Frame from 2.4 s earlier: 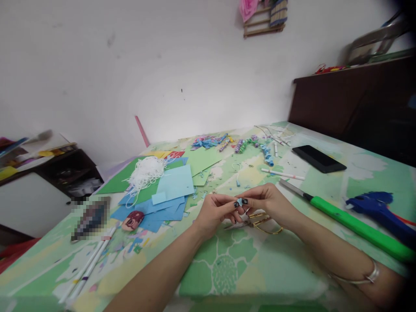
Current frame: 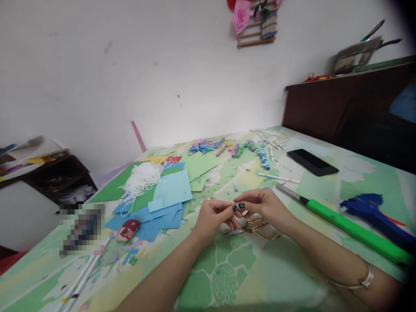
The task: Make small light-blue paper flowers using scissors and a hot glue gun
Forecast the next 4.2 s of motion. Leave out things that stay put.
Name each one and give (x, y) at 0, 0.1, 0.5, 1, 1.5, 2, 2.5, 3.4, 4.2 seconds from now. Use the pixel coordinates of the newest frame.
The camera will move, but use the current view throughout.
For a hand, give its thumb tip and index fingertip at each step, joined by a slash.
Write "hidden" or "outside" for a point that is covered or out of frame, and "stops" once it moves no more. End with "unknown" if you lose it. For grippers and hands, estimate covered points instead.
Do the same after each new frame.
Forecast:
small light-blue paper piece: (238, 205) (237, 205) (234, 203) (234, 203) (235, 204) (235, 206) (238, 210) (245, 253) (238, 250)
left hand: (238, 208)/(242, 207) (237, 208)/(242, 207) (235, 205)/(239, 203) (236, 206)/(239, 202) (236, 207)/(240, 203) (237, 207)/(241, 205) (240, 214)/(241, 211) (246, 258)/(246, 259) (240, 255)/(231, 249)
right hand: (239, 205)/(236, 206) (239, 204)/(239, 205) (240, 206)/(231, 204) (240, 205)/(234, 210) (240, 206)/(235, 212) (241, 206)/(234, 211) (243, 212)/(238, 218) (250, 257)/(244, 260) (253, 251)/(250, 252)

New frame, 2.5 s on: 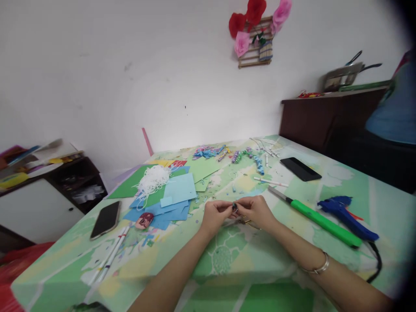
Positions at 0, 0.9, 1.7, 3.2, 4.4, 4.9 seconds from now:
small light-blue paper piece: (234, 205) (238, 236) (233, 234) (242, 235) (238, 230) (239, 230)
left hand: (236, 208)/(237, 206) (239, 239)/(238, 241) (234, 237)/(228, 233) (240, 239)/(243, 233) (234, 234)/(235, 231) (239, 238)/(238, 232)
right hand: (238, 207)/(234, 212) (241, 238)/(237, 242) (245, 236)/(242, 236) (242, 234)/(243, 237) (241, 234)/(241, 236) (240, 236)/(241, 240)

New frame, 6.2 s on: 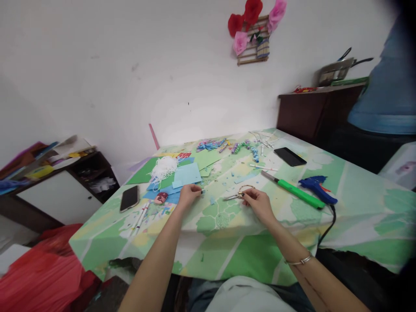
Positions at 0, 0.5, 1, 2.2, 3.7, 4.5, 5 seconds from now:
small light-blue paper piece: (202, 191) hidden hidden (225, 191) (223, 190) (231, 195) (237, 197)
left hand: (202, 192)/(202, 191) (215, 203)/(211, 202) (215, 199)/(212, 201) (225, 192)/(223, 190) (224, 192)/(220, 189) (232, 199)/(231, 197) (235, 200)/(238, 198)
right hand: (244, 195)/(242, 195) (250, 198)/(242, 193) (247, 201)/(250, 198) (233, 203)/(239, 204) (232, 205)/(241, 207) (237, 198)/(240, 197) (239, 199)/(242, 195)

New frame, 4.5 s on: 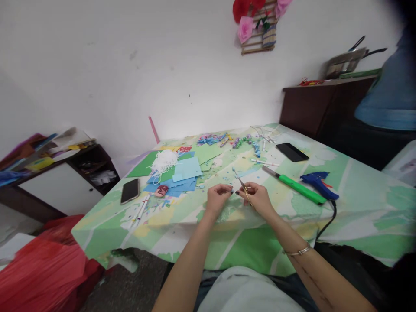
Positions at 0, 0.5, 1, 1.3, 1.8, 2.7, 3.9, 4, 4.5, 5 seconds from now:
small light-blue paper piece: (231, 189) (237, 192) (231, 189) (231, 187) (229, 186) (238, 192) (225, 183) stops
gold-handled scissors: (244, 188) (246, 185) (246, 185) (247, 184) (245, 186) (247, 184) (239, 194) stops
left hand: (232, 193)/(232, 191) (236, 194)/(239, 192) (233, 190)/(233, 186) (231, 190)/(233, 186) (232, 190)/(230, 183) (236, 195)/(238, 192) (227, 187)/(225, 185) stops

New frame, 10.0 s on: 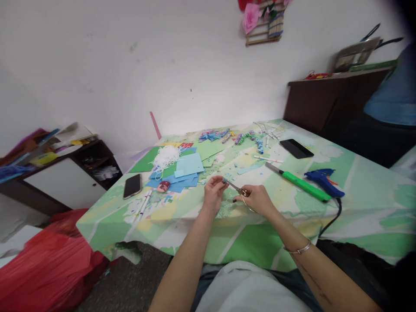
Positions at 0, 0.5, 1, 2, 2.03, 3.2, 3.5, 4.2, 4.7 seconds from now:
small light-blue paper piece: (224, 179) (224, 181) (227, 179) (233, 184) (234, 184) (235, 189) stops
gold-handled scissors: (241, 192) (241, 193) (244, 192) (250, 208) (250, 208) (253, 212) stops
left hand: (225, 183)/(222, 179) (223, 185)/(222, 179) (226, 183)/(224, 180) (231, 186)/(233, 191) (232, 186)/(234, 191) (231, 185)/(232, 192) (232, 186)/(233, 192) (232, 190)/(234, 196) (232, 188)/(234, 196)
right hand: (235, 195)/(244, 199) (234, 197)/(244, 200) (239, 198)/(245, 199) (242, 213)/(244, 216) (242, 214)/(245, 216) (243, 219)/(249, 220) (244, 219)/(249, 221) (245, 222)/(250, 225) (244, 222)/(253, 226)

